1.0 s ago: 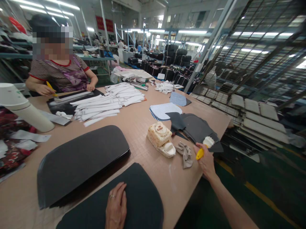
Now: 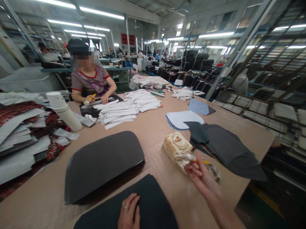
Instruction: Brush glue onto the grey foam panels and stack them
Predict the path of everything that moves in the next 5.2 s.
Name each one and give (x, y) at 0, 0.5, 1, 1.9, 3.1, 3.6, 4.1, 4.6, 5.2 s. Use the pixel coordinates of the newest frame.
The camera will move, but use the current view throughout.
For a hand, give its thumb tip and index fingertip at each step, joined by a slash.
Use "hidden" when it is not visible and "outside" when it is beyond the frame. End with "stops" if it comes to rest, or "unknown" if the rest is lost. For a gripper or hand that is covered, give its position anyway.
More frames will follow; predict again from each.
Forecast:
yellow-handled glue brush: (194, 159) (143, 159) (72, 160) (58, 176) (108, 129) (135, 123) (138, 128) (144, 135) (147, 146)
left hand: (136, 207)/(139, 198) (109, 194)/(112, 179) (121, 187)/(121, 172) (116, 184)/(119, 173) (126, 183)/(120, 170) (115, 188)/(120, 169) (114, 186)/(118, 168) (112, 187)/(118, 168) (110, 187)/(117, 169)
right hand: (198, 154)/(198, 164) (145, 152)/(143, 154) (58, 169)/(66, 167) (47, 183)/(60, 181) (106, 131)/(107, 132) (131, 125)/(133, 124) (133, 127)/(134, 129) (138, 133)/(140, 133) (142, 145)/(143, 145)

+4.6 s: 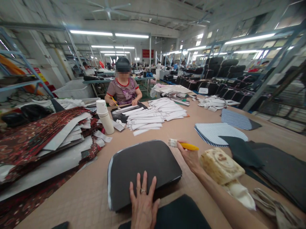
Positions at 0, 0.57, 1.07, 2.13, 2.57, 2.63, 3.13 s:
yellow-handled glue brush: (183, 145) (188, 158) (214, 193) (170, 185) (212, 166) (213, 168) (208, 152)
grey foam panel: (143, 170) (143, 170) (143, 170) (143, 170) (143, 170) (143, 170) (143, 159)
left hand: (150, 197)/(156, 178) (149, 197)/(156, 178) (128, 193)/(131, 175) (104, 207)/(112, 184) (138, 203)/(138, 178) (140, 202)/(140, 177) (123, 181)/(127, 178)
right hand: (177, 143)/(176, 142) (183, 156)/(182, 156) (204, 192)/(197, 182) (163, 184)/(166, 187) (205, 164)/(206, 167) (205, 164)/(205, 165) (196, 161)/(194, 150)

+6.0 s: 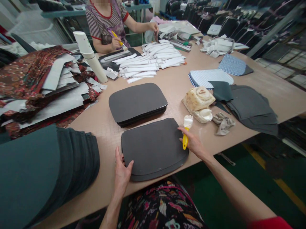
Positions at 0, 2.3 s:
yellow-handled glue brush: (186, 131) (172, 139)
left hand: (132, 159)/(117, 148) (127, 168)/(133, 159)
right hand: (181, 138)/(178, 130) (165, 144)/(163, 140)

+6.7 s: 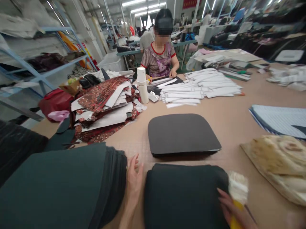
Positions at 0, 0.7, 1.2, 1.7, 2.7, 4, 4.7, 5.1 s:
yellow-handled glue brush: (237, 204) (256, 208) (275, 216) (275, 228) (266, 176) (151, 119) (164, 105) (193, 103)
dark green fabric piece: (186, 197) (189, 207) (198, 205) (197, 210) (194, 194) stops
left hand: (139, 162)/(138, 155) (153, 196)/(143, 178) (160, 188)/(156, 173) (157, 193)/(152, 175) (181, 183)/(184, 166) (189, 157)/(185, 144) (184, 156)/(184, 143) (185, 156)/(183, 142)
right hand: (226, 208)/(218, 195) (237, 211)/(237, 193) (253, 216)/(252, 198) (252, 224)/(250, 205) (262, 171)/(237, 160) (146, 120)/(152, 123) (162, 108)/(160, 108) (190, 104)/(186, 105)

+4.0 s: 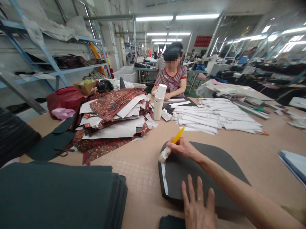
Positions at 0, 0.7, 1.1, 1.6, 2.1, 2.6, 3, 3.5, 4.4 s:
yellow-handled glue brush: (172, 144) (188, 130) (222, 135) (249, 144) (293, 198) outside (218, 216) (283, 227) outside
left hand: (220, 215)/(213, 190) (209, 207)/(210, 187) (210, 207)/(209, 185) (194, 199)/(208, 184) (202, 202)/(212, 185) (168, 171)/(172, 158) (165, 173)/(169, 160) (166, 172)/(169, 159) outside
right hand: (167, 144)/(172, 149) (186, 133)/(181, 131) (219, 136)/(212, 135) (246, 142)/(239, 141) (283, 193)/(273, 187) outside/(270, 221) (205, 208)/(200, 207) (268, 216)/(263, 219) outside

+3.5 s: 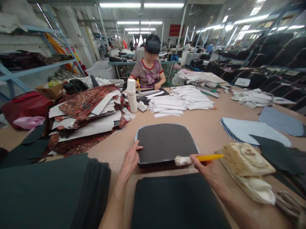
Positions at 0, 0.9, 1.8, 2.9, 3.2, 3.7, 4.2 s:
yellow-handled glue brush: (198, 159) (225, 190) (235, 217) (255, 196) (262, 188) (257, 169) (227, 155)
left hand: (136, 151)/(140, 141) (195, 185)/(184, 180) (185, 209)/(184, 184) (163, 168)/(166, 164) (173, 161)/(176, 144) (169, 158)/(176, 144) (166, 157)/(175, 145)
right hand: (192, 156)/(192, 159) (221, 184)/(213, 180) (217, 211)/(214, 201) (243, 189)/(237, 180) (247, 181)/(241, 172) (253, 159)/(234, 151) (219, 148)/(212, 151)

